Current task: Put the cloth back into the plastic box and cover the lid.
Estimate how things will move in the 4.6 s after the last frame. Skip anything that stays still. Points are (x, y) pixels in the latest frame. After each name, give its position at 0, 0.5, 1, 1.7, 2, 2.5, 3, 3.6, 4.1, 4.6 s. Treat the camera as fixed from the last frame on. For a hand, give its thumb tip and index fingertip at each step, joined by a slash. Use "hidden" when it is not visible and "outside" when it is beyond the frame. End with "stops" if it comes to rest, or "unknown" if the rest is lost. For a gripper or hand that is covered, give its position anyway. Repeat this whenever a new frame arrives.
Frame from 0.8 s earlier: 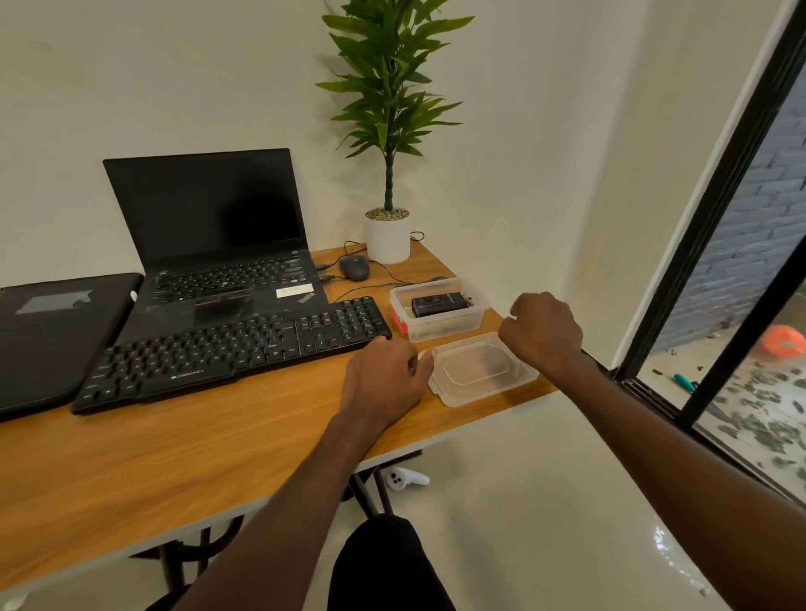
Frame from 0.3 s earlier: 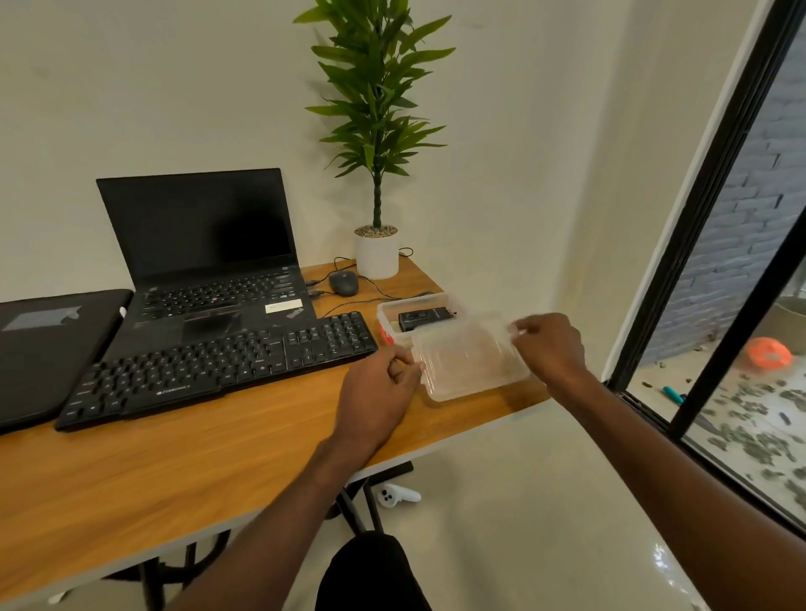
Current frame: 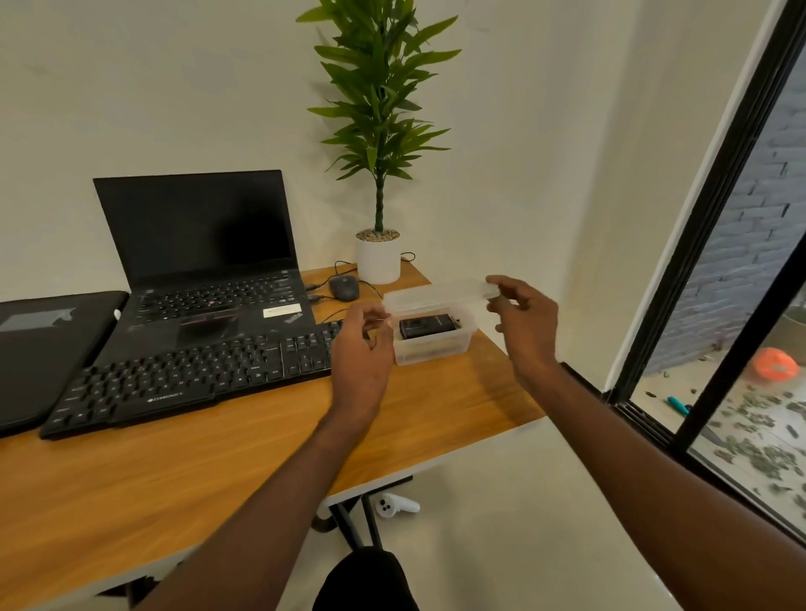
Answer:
clear plastic lid: (437, 296) (426, 318) (425, 326) stops
clear plastic box with red latches: (429, 334) (427, 336) (426, 347) (419, 348) stops
left hand: (386, 322)/(387, 311) (383, 340)/(378, 319) (382, 336)/(378, 323) (389, 332)/(384, 324) (383, 348)/(371, 320) (382, 344)/(365, 324) (396, 348)/(379, 325) (400, 348)/(392, 337) (393, 347)/(385, 332) (394, 344)/(374, 322)
right hand: (494, 295)/(492, 277) (484, 329)/(472, 304) (476, 321)/(475, 312) (438, 337)/(432, 324) (438, 334)/(432, 326) (438, 334)/(435, 325) (431, 338)/(432, 330) (476, 310)/(470, 306) (469, 319)/(472, 309) (492, 326)/(481, 314)

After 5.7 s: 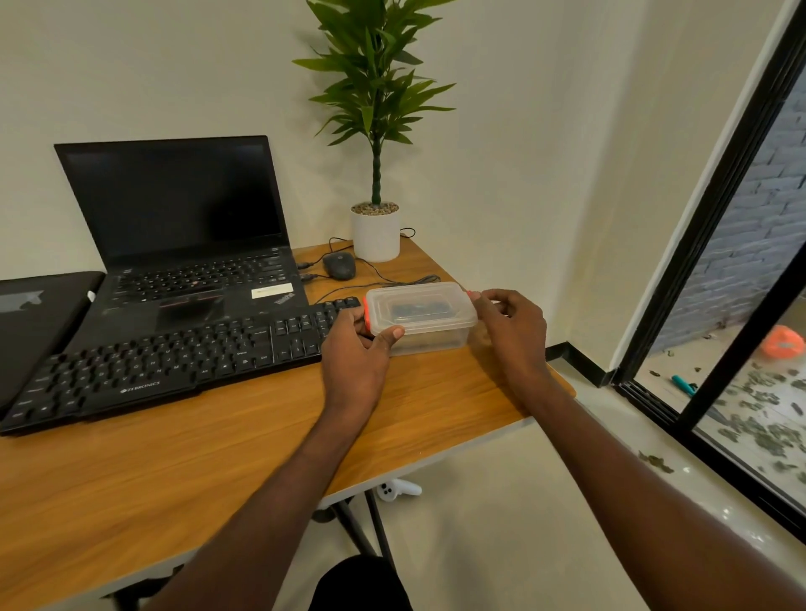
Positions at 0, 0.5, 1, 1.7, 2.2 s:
clear plastic lid: (421, 307) (421, 308) (419, 307) (417, 289) (393, 268)
clear plastic box with red latches: (422, 329) (422, 329) (420, 328) (419, 309) (395, 286)
left hand: (396, 325)/(370, 308) (397, 325)/(373, 308) (400, 327)/(377, 310) (400, 309)/(373, 298) (353, 290)/(329, 263)
right hand: (478, 292)/(484, 292) (472, 298)/(480, 300) (474, 300)/(475, 301) (460, 295)/(469, 280) (425, 285)/(433, 251)

